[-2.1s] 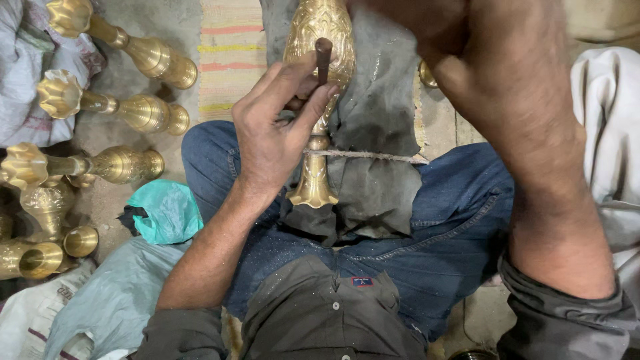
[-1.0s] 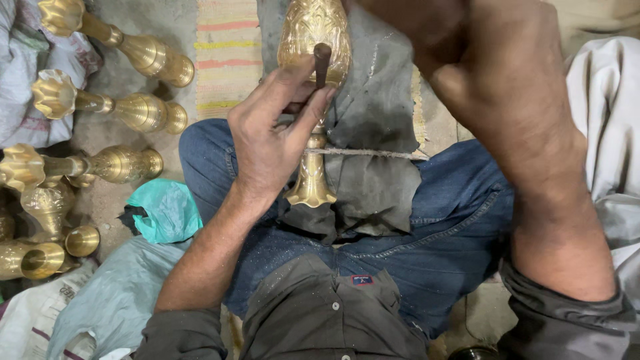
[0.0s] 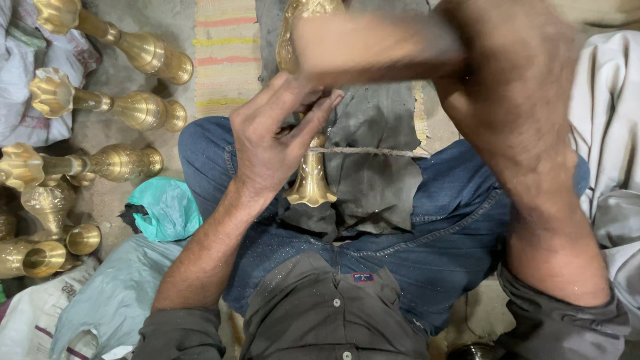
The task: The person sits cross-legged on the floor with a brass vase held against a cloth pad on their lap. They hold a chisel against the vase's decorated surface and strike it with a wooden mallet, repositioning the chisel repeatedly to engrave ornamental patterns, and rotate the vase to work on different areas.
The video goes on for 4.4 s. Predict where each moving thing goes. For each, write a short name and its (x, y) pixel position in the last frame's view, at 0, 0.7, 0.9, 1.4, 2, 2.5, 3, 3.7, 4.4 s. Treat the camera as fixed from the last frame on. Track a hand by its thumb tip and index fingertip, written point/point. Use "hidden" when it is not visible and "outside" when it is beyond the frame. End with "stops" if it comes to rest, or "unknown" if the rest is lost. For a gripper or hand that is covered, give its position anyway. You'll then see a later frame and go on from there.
engraved brass vase: (312, 100) (312, 100) (312, 100) (312, 100) (316, 55) (330, 54) stops
dark metal chisel: (326, 93) (334, 80) (336, 80) (232, 102) (282, 116) (320, 23) (321, 20) (323, 12) (327, 14)
wooden mallet: (415, 46) (440, 31) (447, 31) outside outside outside outside outside outside
left hand: (335, 102)/(325, 74) (337, 103)/(326, 76) (337, 101)/(327, 76) (274, 101)/(251, 79) (299, 121)/(287, 99) (326, 59)/(317, 7) (324, 57)/(318, 11) (325, 52)/(320, 16) (332, 45)/(326, 3)
right hand: (461, 62)/(454, 40) (469, 54)/(463, 29) (461, 56)/(457, 37) outside outside outside (449, 18)/outside (482, 17)/outside (455, 9)/outside

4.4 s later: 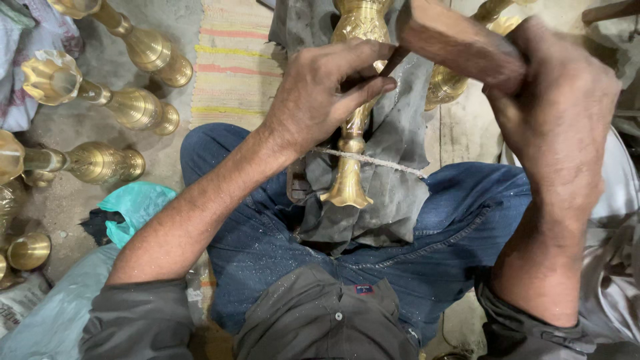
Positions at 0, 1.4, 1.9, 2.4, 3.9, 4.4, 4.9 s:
dark metal chisel: (391, 64) (393, 67) (391, 69) (387, 71) (374, 89) stops
wooden mallet: (482, 55) (520, 49) (468, 64) (470, 62) (457, 74) (462, 72) (509, 59)
left hand: (392, 90)/(390, 56) (391, 93)/(394, 62) (386, 93)/(383, 72) (383, 98)/(385, 67) (369, 110)/(376, 87) (365, 117)/(375, 81) (366, 114)/(376, 82)
right hand: (488, 77)/(515, 66) (483, 81)/(504, 62) (480, 92)/(494, 67) (480, 82)/(502, 67) (480, 86)/(491, 73) (479, 84)/(493, 76) (465, 85)/(485, 72)

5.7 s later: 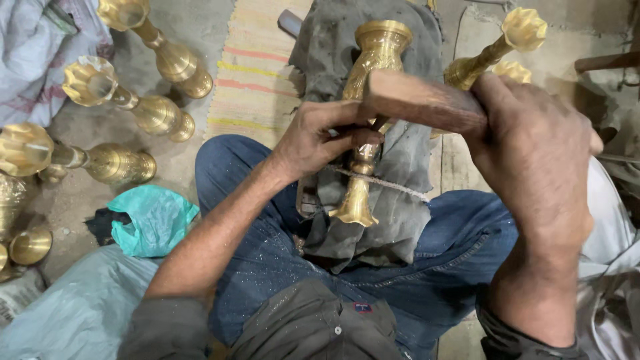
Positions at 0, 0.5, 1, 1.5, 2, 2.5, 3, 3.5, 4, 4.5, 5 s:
dark metal chisel: (379, 123) (319, 175) (306, 192) (310, 155) (411, 95) (412, 96) (410, 97) stops
wooden mallet: (455, 110) (397, 52) (430, 50) (421, 50) (422, 65) (481, 78) (504, 91) (500, 90) (478, 94) (496, 88) (501, 87)
left hand: (372, 143)/(383, 117) (344, 166)/(334, 145) (328, 177)/(319, 165) (331, 161)/(323, 142) (410, 118)/(411, 80) (404, 121)/(410, 87) (403, 122)/(410, 86) (403, 118)/(405, 82) (405, 116)/(408, 80) (404, 119)/(407, 86) (401, 119)/(402, 86)
right hand: (471, 119)/(487, 106) (375, 95)/(428, 9) (398, 85)/(404, 19) (380, 95)/outside (389, 92)/(407, 23) (477, 104)/(501, 68) (477, 111)/(510, 103) (485, 105)/(499, 100) (485, 119)/(501, 94) (474, 109)/(496, 74) (466, 108)/(481, 100)

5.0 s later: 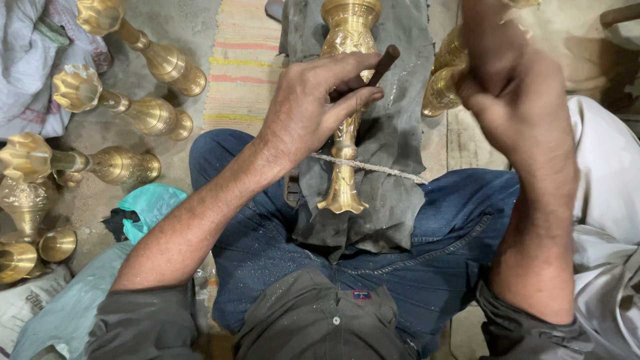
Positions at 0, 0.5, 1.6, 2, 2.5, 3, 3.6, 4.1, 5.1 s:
dark metal chisel: (381, 68) (379, 74) (378, 80) (378, 77) (371, 85) (372, 85) (370, 91) (366, 98) (360, 101)
wooden mallet: (492, 50) (455, 65) (455, 73) (476, 68) (452, 78) (461, 71) (449, 82) (454, 76) (437, 86)
left hand: (376, 99)/(374, 62) (376, 102)/(376, 65) (374, 104)/(377, 69) (371, 106)/(374, 71) (365, 112)/(372, 78) (365, 112)/(368, 76) (362, 115)/(365, 81) (355, 121)/(360, 89) (350, 126)/(355, 93)
right hand: (452, 80)/(470, 68) (463, 96)/(478, 66) (468, 102)/(482, 78) (460, 99)/(465, 90) (461, 96)/(481, 80) (466, 91)/(475, 66) (463, 100)/(479, 88) (460, 93)/(474, 67) (464, 105)/(468, 88)

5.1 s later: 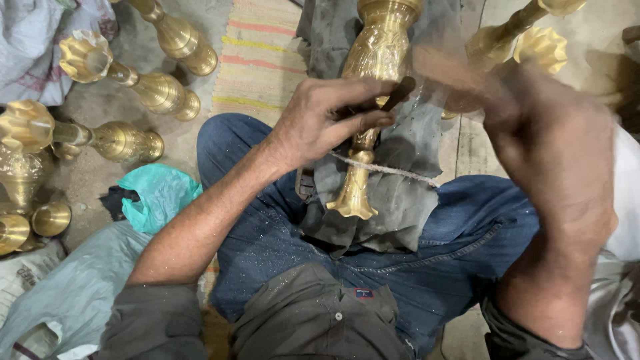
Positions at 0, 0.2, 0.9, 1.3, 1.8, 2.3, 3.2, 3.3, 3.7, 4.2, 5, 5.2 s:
engraved brass vase: (371, 92) (371, 92) (373, 94) (379, 94) (388, 104) stops
dark metal chisel: (395, 97) (387, 105) (283, 113) (364, 78) (358, 80) (369, 85) (366, 88) (364, 83) (364, 85) (364, 85) (364, 93) (363, 92)
wooden mallet: (480, 88) (471, 94) (414, 35) (431, 38) (487, 29) (492, 43) (482, 41) (478, 21) (472, 19) (464, 30) (484, 31) (472, 36)
left hand: (382, 122)/(390, 87) (375, 124)/(384, 90) (299, 123)/(291, 100) (376, 96)/(362, 60) (374, 96)/(360, 81) (378, 102)/(366, 80) (377, 104)/(364, 75) (376, 105)/(364, 76) (375, 106)/(360, 76) (378, 107)/(366, 79) (374, 113)/(361, 90) (374, 113)/(360, 89)
right hand: (507, 111)/(516, 93) (478, 102)/(501, 89) (391, 97)/outside (403, 104)/outside (521, 45)/(523, 23) (511, 49)/(532, 14) (511, 45)/(514, 34) (485, 54)/(510, 32) (501, 43)/(508, 34) (492, 45)/(502, 27) (493, 61)/(510, 38) (493, 55)/(507, 42)

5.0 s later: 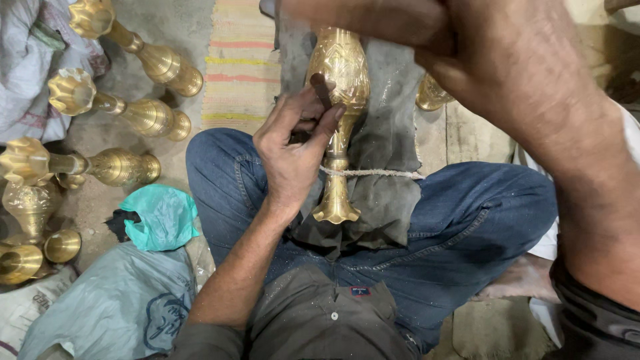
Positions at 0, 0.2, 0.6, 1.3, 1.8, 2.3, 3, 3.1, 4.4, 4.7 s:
dark metal chisel: (323, 94) (323, 94) (323, 93) (328, 102) (326, 108) (328, 105) (328, 106) (327, 106) (333, 114) (339, 115)
wooden mallet: (420, 20) (411, 26) (415, 37) (418, 38) (420, 59) (419, 44) (409, 61) (404, 59) (419, 74) (414, 69)
left hand: (337, 112)/(320, 92) (338, 112)/(319, 91) (337, 112)/(319, 88) (340, 119)/(323, 97) (338, 119)/(322, 102) (340, 124)/(323, 103) (341, 121)/(324, 112) (341, 121)/(325, 107) (342, 123)/(326, 108) (345, 129)/(332, 108)
right hand: (435, 48)/(444, 24) (436, 43)/(444, 28) (436, 48)/(433, 21) (434, 49)/(438, 31) (422, 66)/(433, 41) (421, 61)/(431, 34) (422, 71)/(432, 52) (422, 69)/(435, 53) (437, 79)/(445, 64) (416, 81)/(432, 61)

